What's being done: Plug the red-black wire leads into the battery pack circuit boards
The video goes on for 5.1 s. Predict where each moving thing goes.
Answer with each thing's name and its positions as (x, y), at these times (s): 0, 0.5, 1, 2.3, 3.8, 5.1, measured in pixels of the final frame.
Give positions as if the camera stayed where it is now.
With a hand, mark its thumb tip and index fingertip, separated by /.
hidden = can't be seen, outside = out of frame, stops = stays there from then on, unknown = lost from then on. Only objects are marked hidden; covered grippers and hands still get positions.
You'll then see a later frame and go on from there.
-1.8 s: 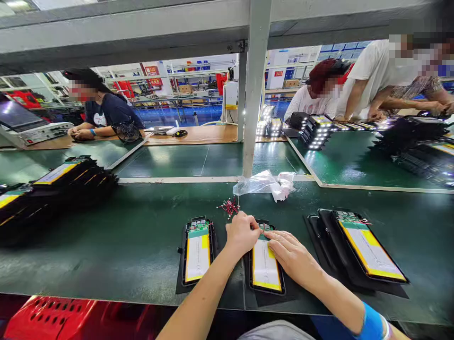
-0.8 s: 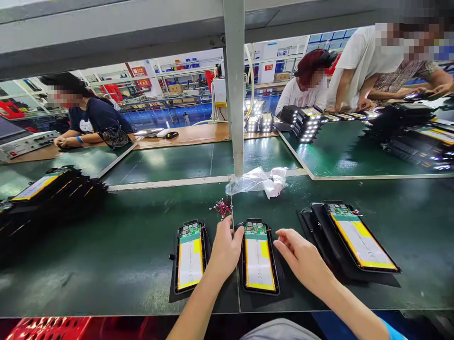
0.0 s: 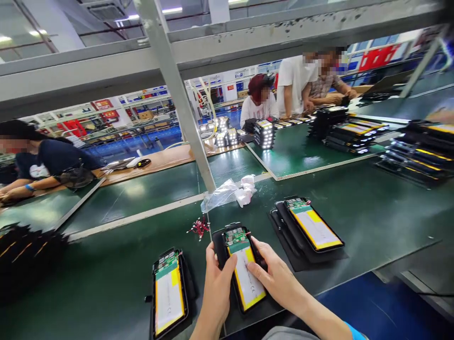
battery pack with yellow-edged cell in black case: (244, 269) (322, 216) (310, 207) (310, 207) hidden hidden
battery pack with yellow-edged cell in black case: (169, 294) (169, 294) (171, 294) (184, 303) stops
red-black wire lead: (246, 232) (320, 187) hidden hidden hidden hidden
red-black wire lead: hidden hidden hidden hidden (142, 294) (169, 270)
left hand: (235, 250)/(223, 237) (236, 266)/(237, 252) (151, 295)/(147, 285) (152, 309)/(158, 299) (142, 300)/(151, 299) (144, 311)/(156, 308)
right hand: (251, 261)/(248, 239) (323, 209)/(319, 201) (270, 244)/(268, 233) (191, 236)/(191, 237) (146, 298)/(131, 292) (175, 270)/(170, 272)

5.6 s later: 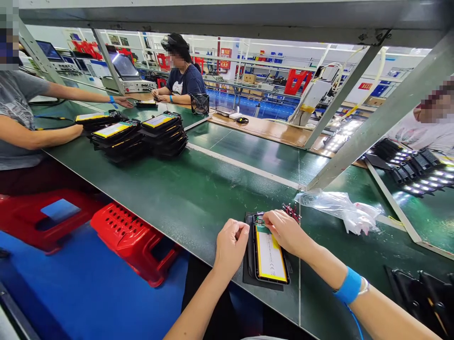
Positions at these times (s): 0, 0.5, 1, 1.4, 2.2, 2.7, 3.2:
red-black wire lead: (263, 218) (270, 219) (268, 220) (269, 220) (271, 220) (273, 222) (283, 225)
left hand: (247, 228)/(251, 232) (264, 222)/(261, 223) (265, 223)/(261, 224) (264, 222)/(261, 223) (265, 222)/(263, 223) (264, 217)/(260, 218) (275, 231)/(258, 229)
right hand: (269, 223)/(264, 226) (278, 229)/(277, 228) (274, 239)/(271, 241) (274, 240)/(270, 241) (273, 240)/(269, 240) (283, 241)/(277, 237) (282, 245)/(278, 246)

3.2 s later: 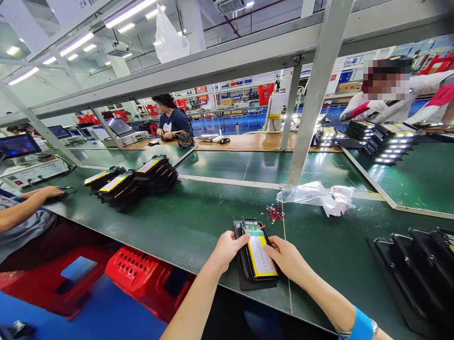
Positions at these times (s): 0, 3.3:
battery pack with yellow-edged cell in black case: (259, 251) outside
short stack of black battery packs: (419, 276) (446, 288)
red-black wire lead: (262, 227) outside
left hand: (251, 234)/(243, 236) outside/(440, 244)
right hand: (265, 245)/(264, 247) outside

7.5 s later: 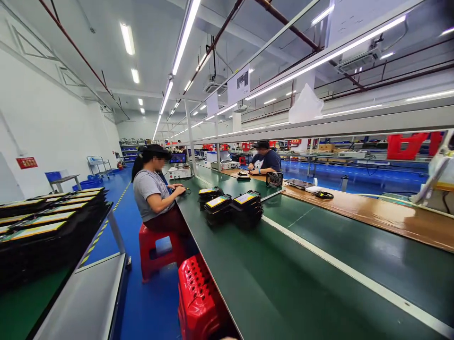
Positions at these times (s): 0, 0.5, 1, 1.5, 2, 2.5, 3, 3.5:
tall stack of black battery packs: (218, 210) (218, 210) (221, 211) (217, 219) (223, 250) outside outside outside

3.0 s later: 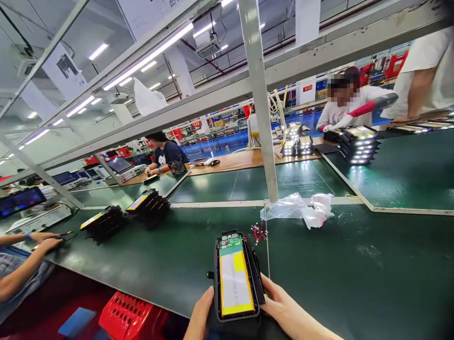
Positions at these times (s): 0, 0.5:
tall stack of black battery packs: (237, 285) (227, 269)
left hand: (209, 292)/(217, 282) (204, 269)/(214, 268)
right hand: (251, 292)/(238, 271) (243, 265)/(234, 248)

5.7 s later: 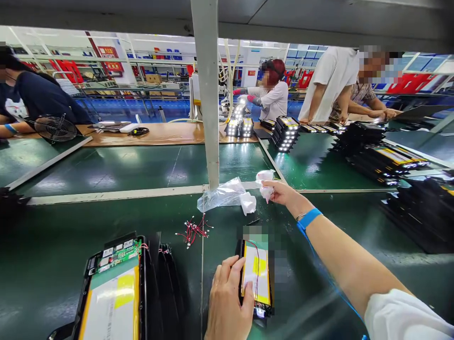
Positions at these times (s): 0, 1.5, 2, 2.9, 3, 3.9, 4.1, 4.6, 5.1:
plastic-wrapped glue bottle with red nozzle: hidden (277, 203) (268, 199) (260, 201) (262, 199) (280, 205) (283, 208) (284, 207) (285, 205)
left hand: (245, 282)/(246, 260) (262, 247)/(267, 243) (263, 248)/(267, 243) (262, 249)/(267, 244) (262, 249)/(267, 244) (264, 246)/(269, 243) (262, 246)/(269, 244) stops

